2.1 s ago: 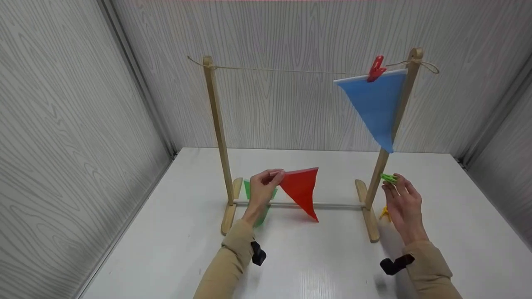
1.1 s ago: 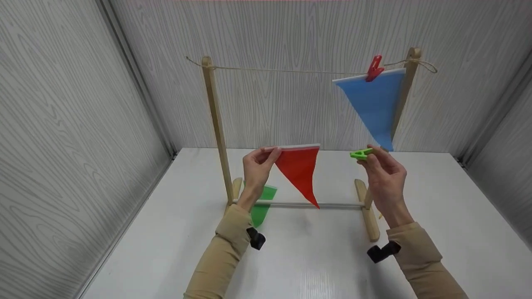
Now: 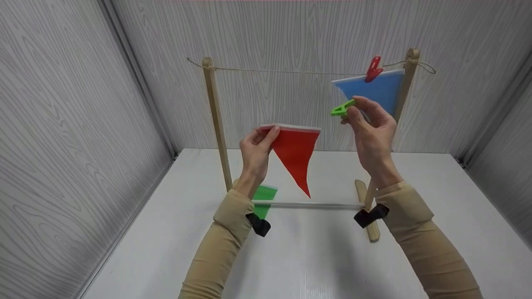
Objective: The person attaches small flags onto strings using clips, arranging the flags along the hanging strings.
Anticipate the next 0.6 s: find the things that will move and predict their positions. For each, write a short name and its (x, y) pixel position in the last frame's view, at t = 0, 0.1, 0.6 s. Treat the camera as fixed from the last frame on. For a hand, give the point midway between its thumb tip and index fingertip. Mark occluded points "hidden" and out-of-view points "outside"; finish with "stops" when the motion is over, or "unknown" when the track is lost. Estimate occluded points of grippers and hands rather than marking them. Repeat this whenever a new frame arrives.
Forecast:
red triangular flag: (297, 150) (297, 148) (298, 138)
green clothespin: (343, 109) (340, 104) (332, 85)
left hand: (275, 124) (274, 122) (273, 112)
right hand: (347, 100) (345, 95) (337, 78)

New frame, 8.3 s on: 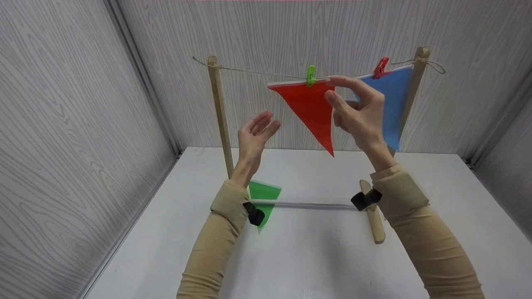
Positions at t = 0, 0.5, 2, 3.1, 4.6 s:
green triangular flag: (263, 199) (263, 199) (263, 199) (263, 198) (280, 215)
left hand: (271, 115) (266, 145) (267, 199) (263, 211) (276, 219)
right hand: (326, 84) (325, 123) (320, 193) (319, 207) (317, 210)

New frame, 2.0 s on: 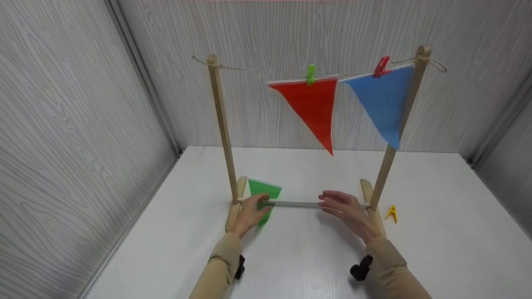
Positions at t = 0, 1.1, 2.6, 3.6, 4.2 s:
green triangular flag: (263, 195) (264, 197) (280, 214) (295, 221) (296, 223)
left hand: (267, 198) (263, 210) (277, 218) (291, 224) (293, 227)
right hand: (320, 192) (319, 206) (317, 209) (310, 208) (311, 210)

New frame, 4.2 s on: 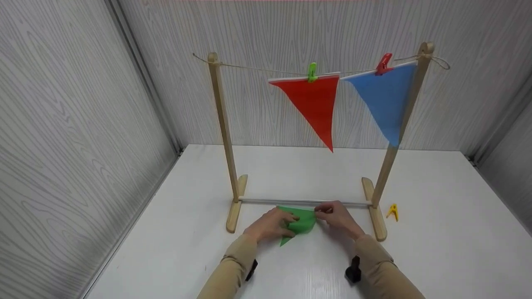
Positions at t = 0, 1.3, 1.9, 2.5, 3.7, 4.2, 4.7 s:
left hand: (294, 225) (294, 224) (293, 223) (292, 219) (281, 198) (281, 203) (279, 203)

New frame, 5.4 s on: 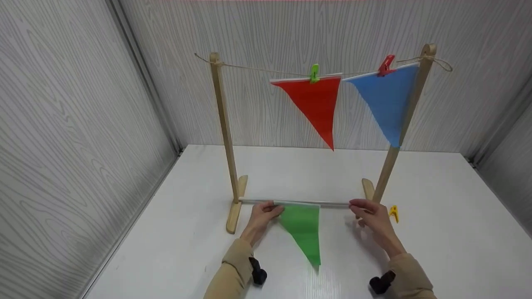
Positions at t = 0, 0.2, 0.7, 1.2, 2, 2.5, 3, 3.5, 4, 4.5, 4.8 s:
yellow clothespin: (394, 213) (394, 213) (394, 213) (394, 213) (394, 213) (394, 212) (394, 212) (393, 212) (393, 213) (393, 209) (395, 202)
right hand: (347, 200) (360, 199) (394, 205) (394, 210) (390, 212) (390, 213) (393, 214) (392, 214) (393, 213) (393, 209) (398, 200)

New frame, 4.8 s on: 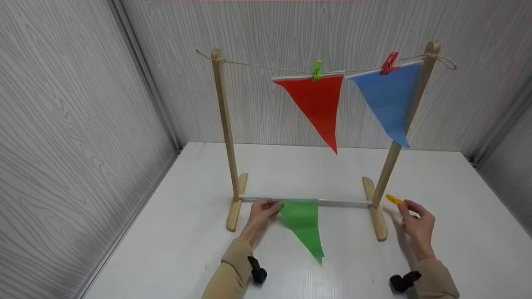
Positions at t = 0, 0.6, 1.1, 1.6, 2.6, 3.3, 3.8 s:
green triangular flag: (303, 221) (297, 207) (288, 195) (279, 182) (268, 161) (259, 144) (253, 128)
yellow clothespin: (396, 201) (400, 195) (396, 190) (388, 183) (354, 158) (319, 117) (297, 91)
left hand: (276, 200) (272, 188) (263, 175) (251, 164) (238, 138) (230, 117) (222, 101)
right hand: (398, 199) (408, 188) (404, 184) (395, 177) (364, 149) (327, 106) (304, 82)

